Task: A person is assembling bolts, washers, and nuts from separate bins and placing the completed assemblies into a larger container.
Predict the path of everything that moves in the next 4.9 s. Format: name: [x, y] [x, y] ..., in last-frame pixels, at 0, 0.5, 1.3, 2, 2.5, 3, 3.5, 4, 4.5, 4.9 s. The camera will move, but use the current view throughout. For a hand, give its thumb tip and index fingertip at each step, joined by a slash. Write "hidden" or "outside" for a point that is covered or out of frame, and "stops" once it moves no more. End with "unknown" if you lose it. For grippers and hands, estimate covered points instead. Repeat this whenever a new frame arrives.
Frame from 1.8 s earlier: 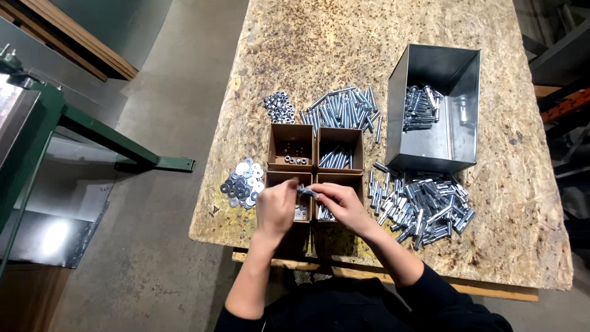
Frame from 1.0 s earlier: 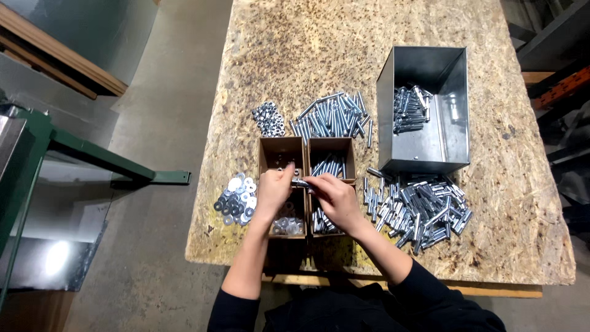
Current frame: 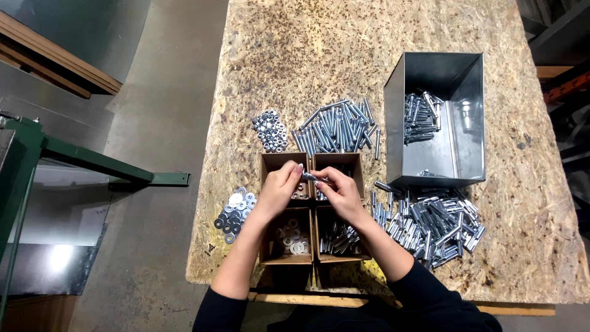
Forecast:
steel bolt: [316, 179] [333, 174] [325, 215] [354, 238] [352, 254] [399, 241] [389, 235] [340, 183] hidden hidden
steel spacer sleeve: [310, 176] [328, 172] [320, 213] [349, 235] [346, 252] hidden hidden hidden hidden hidden
left hand: [301, 169]/[298, 187] [299, 176]/[290, 176] [321, 223]/[324, 198] [291, 235]/[293, 227] [345, 257]/[347, 245] [334, 221]/[345, 220] [328, 233]/[331, 225] [285, 244]/[293, 239] [285, 246]/[290, 239] [313, 243]/[318, 238]
right hand: [315, 183]/[311, 175] [334, 180]/[330, 172] [328, 215]/[324, 205] [357, 242]/[351, 231] [354, 251]/[343, 241] [407, 241]/[398, 234] [395, 244]/[389, 229] [345, 185]/[341, 178] [335, 178]/[326, 180] [372, 208]/[367, 201]

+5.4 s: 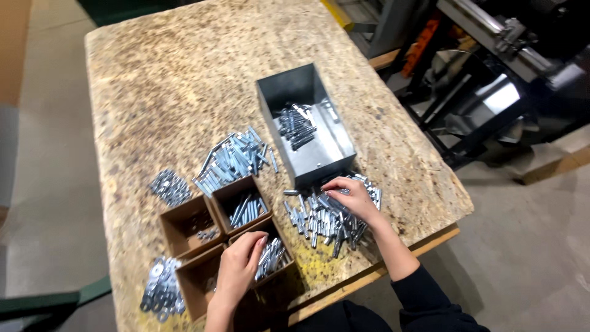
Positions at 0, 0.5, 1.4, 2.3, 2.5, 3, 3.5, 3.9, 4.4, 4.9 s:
steel bolt: hidden hidden [307, 133] [222, 266] [222, 275] [224, 267] [223, 264] [224, 255] [217, 239] [218, 222]
steel spacer sleeve: hidden hidden hidden [220, 266] [221, 274] [221, 267] [221, 264] [221, 255] [215, 239] [214, 223]
left hand: [263, 241]/[268, 238] [253, 209]/[256, 206] [237, 212]/[240, 211] [207, 274]/[206, 260] [212, 275]/[214, 273] [211, 271]/[212, 261] [198, 269]/[211, 263] [209, 258]/[211, 253] [203, 238]/[206, 236] [199, 214]/[207, 239]
right hand: [327, 192]/[322, 190] [313, 150]/[308, 145] [304, 140]/[306, 136] [231, 262]/[222, 260] [227, 273]/[218, 275] [228, 265]/[216, 268] [230, 261]/[220, 264] [230, 254]/[221, 254] [224, 239]/[214, 235] [223, 224]/[215, 220]

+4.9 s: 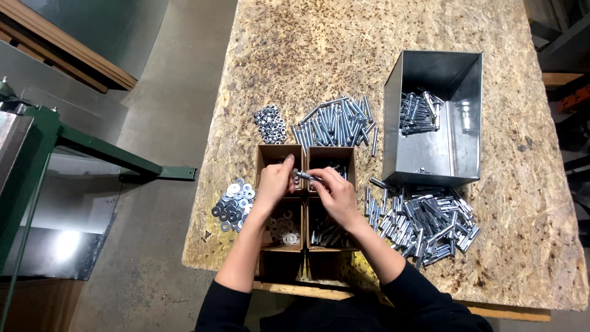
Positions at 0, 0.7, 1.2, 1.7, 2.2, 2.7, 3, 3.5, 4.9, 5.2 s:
steel bolt: [309, 177] [323, 168] [336, 185] [309, 210] [317, 211] [326, 217] [320, 225] [355, 222] [333, 175] hidden
steel spacer sleeve: [305, 176] [321, 166] [333, 183] [304, 208] [312, 210] [320, 216] [315, 223] [325, 215] hidden hidden
left hand: [295, 161]/[293, 187] [292, 159]/[285, 167] [282, 168]/[279, 164] [300, 212]/[299, 199] [294, 218]/[289, 220] [280, 224]/[287, 217] [287, 222]/[290, 214] [317, 211]/[317, 211] [277, 221]/[281, 223] [280, 217]/[283, 218]
right hand: [312, 182]/[307, 174] [324, 175]/[321, 166] [331, 189]/[327, 178] [309, 214]/[304, 203] [319, 220]/[312, 209] [328, 225]/[323, 213] [325, 230]/[318, 221] [365, 219]/[355, 223] [335, 178]/[332, 171] [327, 176]/[324, 177]

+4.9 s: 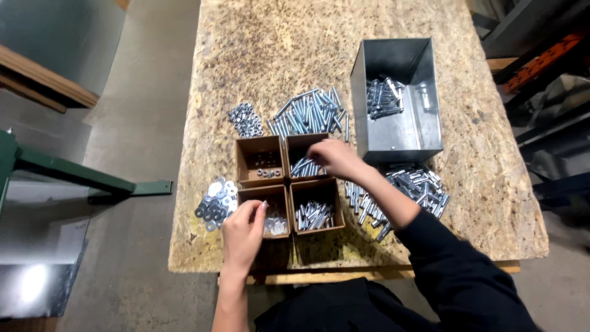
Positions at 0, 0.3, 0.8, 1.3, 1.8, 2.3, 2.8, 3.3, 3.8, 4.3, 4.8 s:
steel bolt: hidden hidden hidden hidden hidden [386, 112] [310, 187] [292, 210] [287, 203] [290, 202] [288, 190]
steel spacer sleeve: hidden hidden hidden hidden hidden [383, 111] [308, 186] [290, 211] [285, 202] [289, 202] [286, 190]
left hand: [262, 206]/[266, 208] [264, 201]/[268, 203] [283, 177]/[285, 178] [296, 159]/[299, 162] [297, 160]/[301, 164] [291, 170]/[293, 162] [301, 189]/[303, 181] [287, 207]/[284, 217] [273, 197]/[277, 205] [283, 199]/[283, 197] [277, 189]/[283, 184]
right hand: [313, 162]/[310, 156] [306, 164]/[303, 166] [352, 123]/[348, 123] [388, 122]/[383, 111] [392, 122]/[381, 118] [382, 116]/[384, 110] [315, 190]/[307, 183] [295, 212]/[286, 208] [292, 206]/[283, 201] [293, 205]/[285, 198] [292, 195]/[284, 187]

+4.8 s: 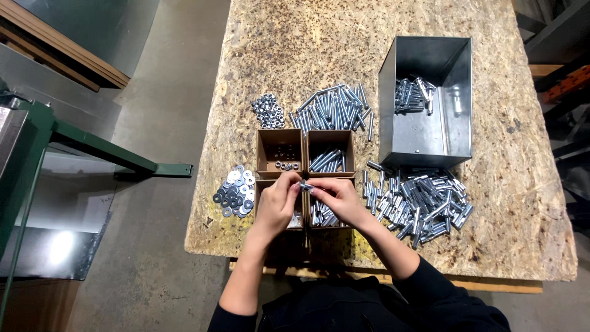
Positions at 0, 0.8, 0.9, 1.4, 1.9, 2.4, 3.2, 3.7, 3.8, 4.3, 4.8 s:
steel bolt: [308, 186] [332, 170] [332, 172] [306, 190] [343, 196] [333, 210] [387, 201] [377, 202] [366, 198] hidden hidden
steel spacer sleeve: [306, 186] [328, 169] [329, 171] [304, 189] [339, 193] [329, 209] hidden hidden hidden hidden hidden
left hand: [297, 184]/[303, 180] [288, 160]/[288, 157] [287, 159]/[288, 157] [303, 197]/[306, 181] [291, 213]/[293, 203] [314, 213]/[313, 198] [324, 201]/[334, 194] [323, 198]/[329, 194] [305, 200]/[310, 196] [273, 208]/[279, 202] [298, 204]/[303, 201]
right hand: [311, 191]/[305, 183] [332, 175]/[328, 166] [332, 178]/[327, 169] [313, 195]/[307, 186] [345, 200]/[340, 190] [338, 217]/[331, 206] [394, 206]/[386, 200] [380, 206]/[375, 197] [372, 201]/[366, 192] [328, 158]/[322, 159] [355, 166]/[353, 164]

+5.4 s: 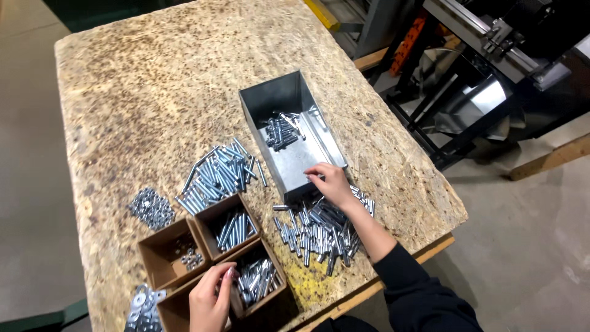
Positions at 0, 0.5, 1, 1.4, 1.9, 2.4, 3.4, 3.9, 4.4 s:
steel bolt with sleeve, washer and nut: hidden hidden [307, 120] [309, 142] [251, 229] [222, 291] [210, 295] [201, 277] [203, 268]
left hand: [229, 272]/[235, 266] [226, 246]/[231, 242] [219, 250]/[226, 247] [223, 253]/[229, 250] [217, 279]/[216, 263] [207, 288]/[212, 290] [187, 299]/[206, 299] [177, 269]/[200, 297] [186, 255]/[197, 289]
right hand: [308, 176]/[304, 172] [300, 138]/[303, 132] [304, 133]/[306, 130] [306, 147]/[314, 143] [264, 232]/[257, 227] [227, 290]/[215, 290] [219, 296]/[207, 293] [211, 279]/[198, 273] [223, 267]/[208, 263]

